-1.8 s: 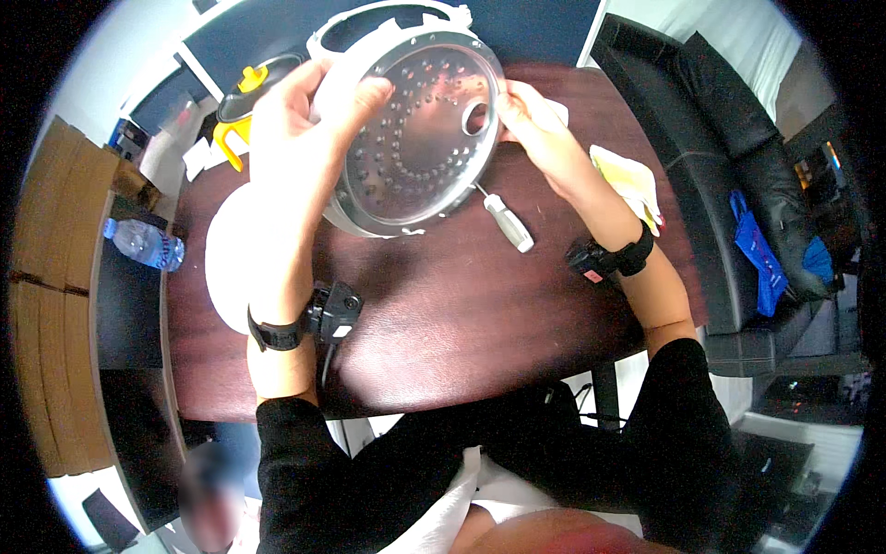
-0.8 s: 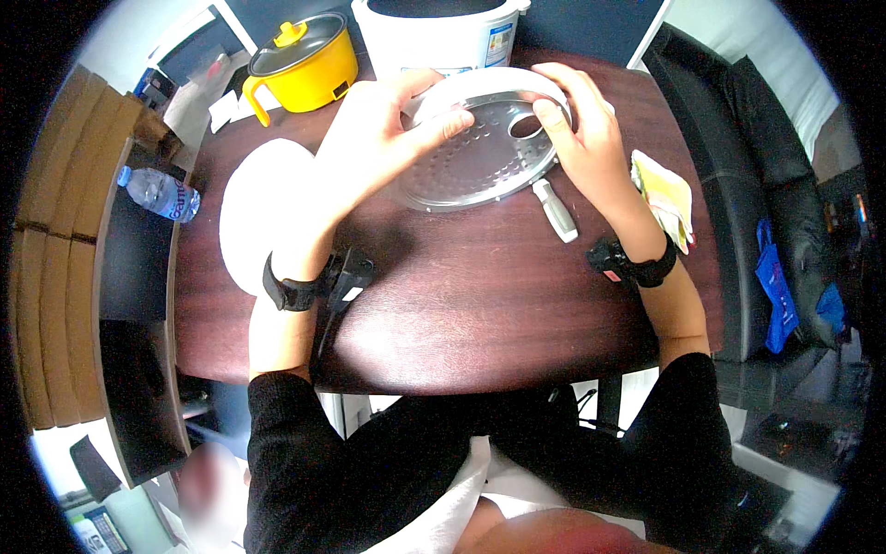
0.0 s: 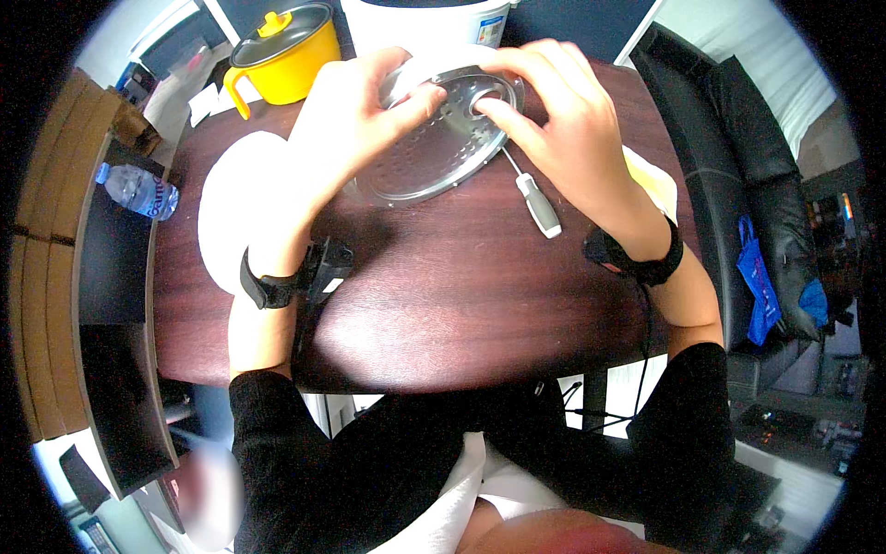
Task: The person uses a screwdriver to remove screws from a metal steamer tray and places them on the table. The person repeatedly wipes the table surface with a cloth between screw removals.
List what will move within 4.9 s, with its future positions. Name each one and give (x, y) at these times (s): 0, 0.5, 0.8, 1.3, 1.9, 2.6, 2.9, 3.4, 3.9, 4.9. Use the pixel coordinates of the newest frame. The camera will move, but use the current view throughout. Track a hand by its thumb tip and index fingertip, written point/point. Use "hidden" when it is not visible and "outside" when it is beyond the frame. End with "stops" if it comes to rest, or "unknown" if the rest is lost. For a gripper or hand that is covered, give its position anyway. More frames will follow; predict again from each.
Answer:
round metal steamer tray with white rim: (438, 134) (421, 145) (427, 139) (427, 132) (432, 128) (434, 128) (434, 128) stops
gray and white screwdriver: (529, 188) (529, 188) (529, 188) (529, 188) (529, 188) (529, 188) (526, 191) (581, 158) (599, 178) (547, 188)
left hand: (444, 93)/(409, 66) (441, 94)/(412, 64) (439, 92)/(394, 59) (425, 92)/(386, 61) (426, 95)/(391, 64) unknown
right hand: (485, 103)/(495, 74) (446, 87)/(443, 73) (459, 89)/(464, 79) (587, 107)/(587, 128) (628, 130)/(621, 147) (549, 169)/(547, 158) (521, 206)/(549, 200) (596, 163)/(572, 172) (588, 145)/(569, 167) (553, 162)/(535, 164)

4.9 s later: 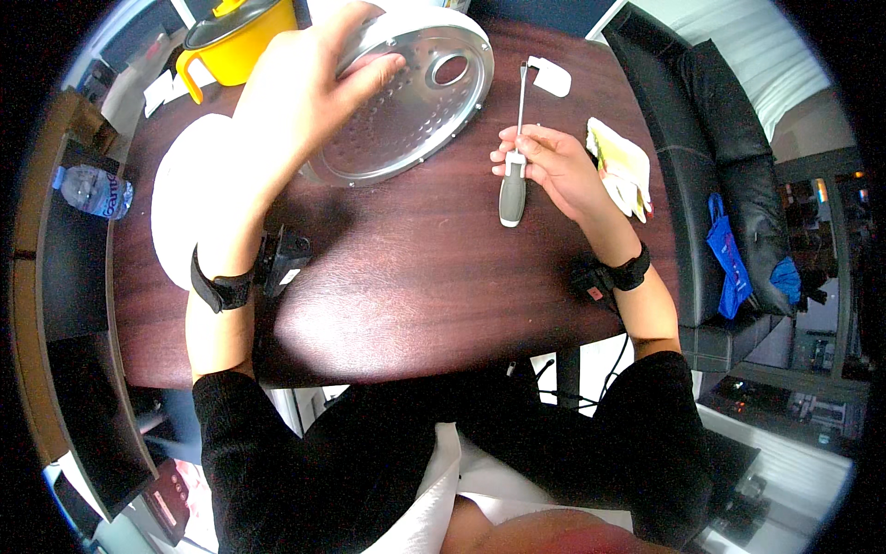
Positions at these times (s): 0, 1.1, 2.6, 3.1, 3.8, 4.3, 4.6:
gray and white screwdriver: (515, 161) (491, 158) (491, 158) (491, 158) (491, 158) (493, 158) (547, 135)
left hand: (400, 61)/(375, 18) (398, 62)/(376, 17) (403, 62)/(377, 18) (398, 62)/(373, 19) (390, 65)/(368, 21) (389, 66)/(366, 21) (382, 61)/(357, 16)
right hand: (522, 135)/(502, 137) (609, 113)/(615, 156) (490, 185)/(538, 211) (530, 212)/(547, 208) (494, 187)/(530, 205) (486, 168)/(504, 192) (534, 154)/(516, 168)

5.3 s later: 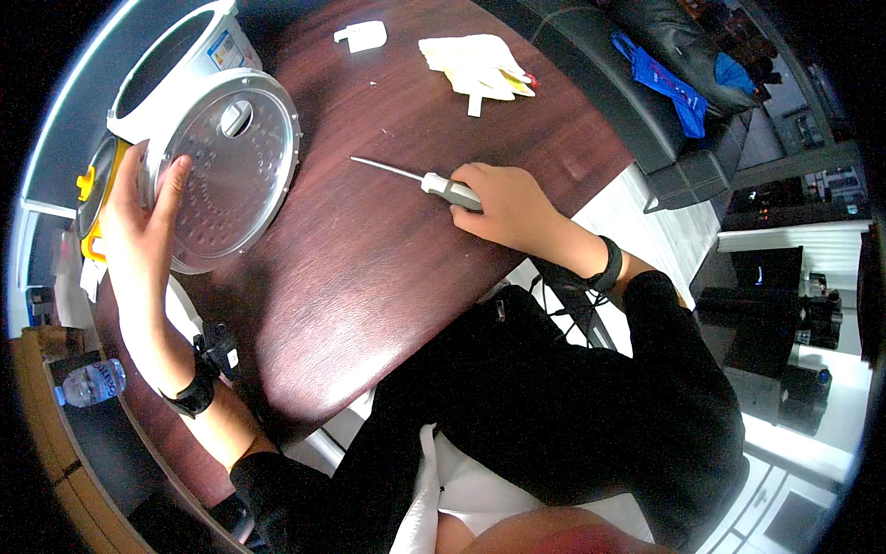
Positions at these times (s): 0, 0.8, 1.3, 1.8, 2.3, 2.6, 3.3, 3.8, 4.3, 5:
gray and white screwdriver: (432, 184) (415, 212) stops
yellow and white cloth: (475, 66) (450, 76) (647, 49) (582, 105) (617, 96) (621, 86) (498, 71) (492, 73) (483, 65) (483, 65)
right hand: (455, 209)/(464, 191) (464, 98)/(472, 82) (655, 45)/(654, 25) (581, 127)/(577, 115) (624, 91)/(610, 93) (636, 75)/(618, 73) (533, 49)/(530, 45) (485, 68)/(501, 64) (506, 38)/(517, 49) (585, 18)/(589, 16)

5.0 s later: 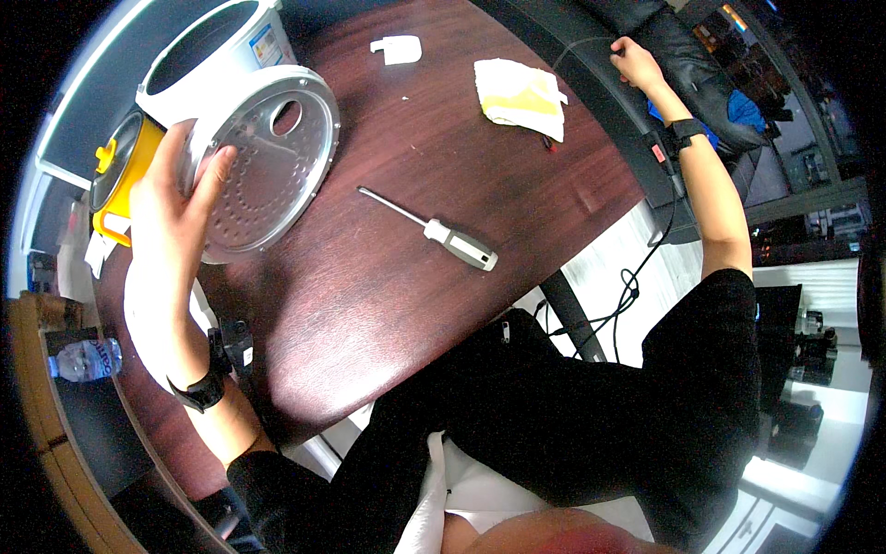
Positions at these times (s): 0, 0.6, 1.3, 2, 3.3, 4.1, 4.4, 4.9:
round metal steamer tray with white rim: (263, 163) (253, 167) (244, 174) (235, 173) (242, 175) (221, 170) (224, 165) (223, 174)
gray and white screwdriver: (438, 231) (438, 233) (449, 122) (321, 172) (343, 160) (316, 156) (323, 155) (327, 150)
left hand: (225, 151)/(195, 126) (235, 146)/(201, 125) (221, 141)/(178, 124) (215, 137)/(185, 126) (219, 139)/(188, 143) (189, 138)/(163, 139) (193, 144)/(165, 138) (193, 147)/(165, 137)
right hand: (609, 52)/(613, 51) (447, 259)/(472, 219) (477, 121)/(462, 145) (334, 162)/(350, 199) (345, 183)/(365, 164) (346, 146)/(323, 173) (349, 158)/(340, 182) (357, 153)/(355, 179)

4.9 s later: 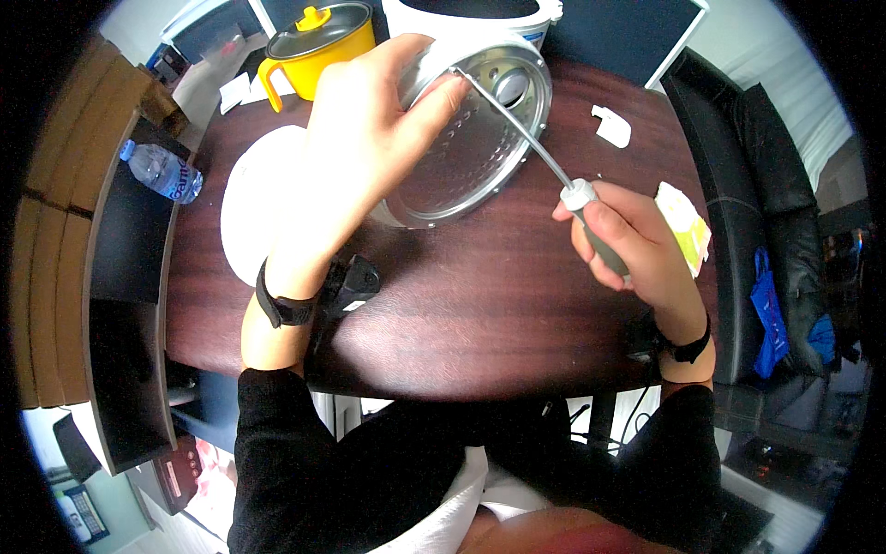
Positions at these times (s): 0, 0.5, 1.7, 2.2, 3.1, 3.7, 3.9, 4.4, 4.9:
round metal steamer tray with white rim: (467, 130) (470, 119) (479, 118) (477, 124) (481, 124) (481, 120) (480, 115) (474, 139) (479, 120)
gray and white screwdriver: (572, 190) (571, 183) (567, 204) (579, 187) (580, 186) (574, 203) (564, 210) (603, 173) (565, 217)
left hand: (462, 86)/(433, 52) (470, 88)/(439, 60) (470, 86)/(440, 54) (473, 93)/(447, 64) (474, 97)/(444, 60) (476, 89)/(440, 53) (474, 90)/(438, 51) (473, 106)/(451, 69) (476, 96)/(443, 59)
right hand: (585, 208)/(560, 222) (567, 201)/(580, 209) (594, 188)/(571, 254) (578, 201)/(588, 221) (573, 204)/(585, 216) (590, 196)/(574, 248) (575, 207)/(565, 262) (594, 199)/(618, 193) (574, 218)/(567, 267)

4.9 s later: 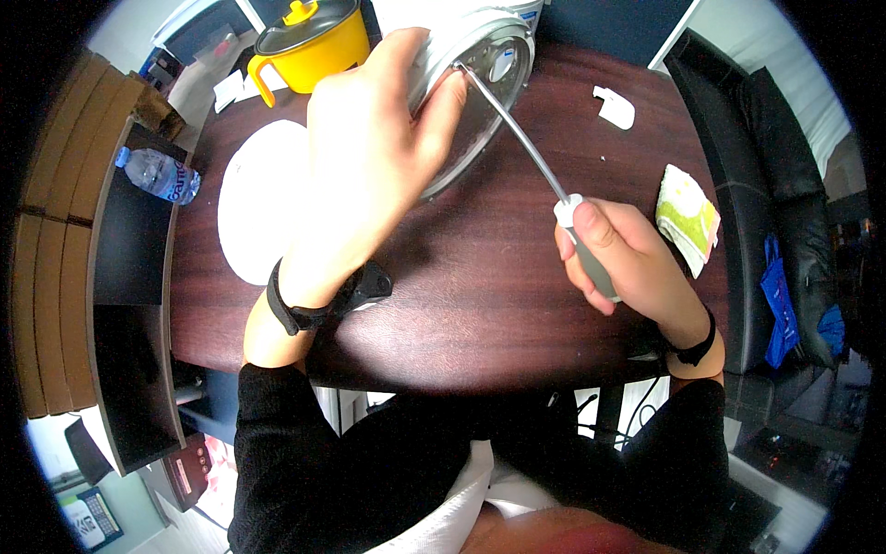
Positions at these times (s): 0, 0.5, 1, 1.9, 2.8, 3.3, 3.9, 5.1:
round metal steamer tray with white rim: (468, 102) (459, 112) (466, 101) (459, 105) (461, 99) (464, 107) (458, 140) (454, 124)
gray and white screwdriver: (565, 202) (589, 155) (557, 202) (577, 190) (565, 195) (603, 155) (627, 132) (551, 195)
right hand: (574, 203)/(570, 255) (577, 183)/(600, 171) (576, 186)/(558, 261) (596, 180)/(586, 241) (584, 184)/(570, 249) (587, 184)/(619, 176) (596, 145)/(603, 172) (560, 197)/(547, 239)

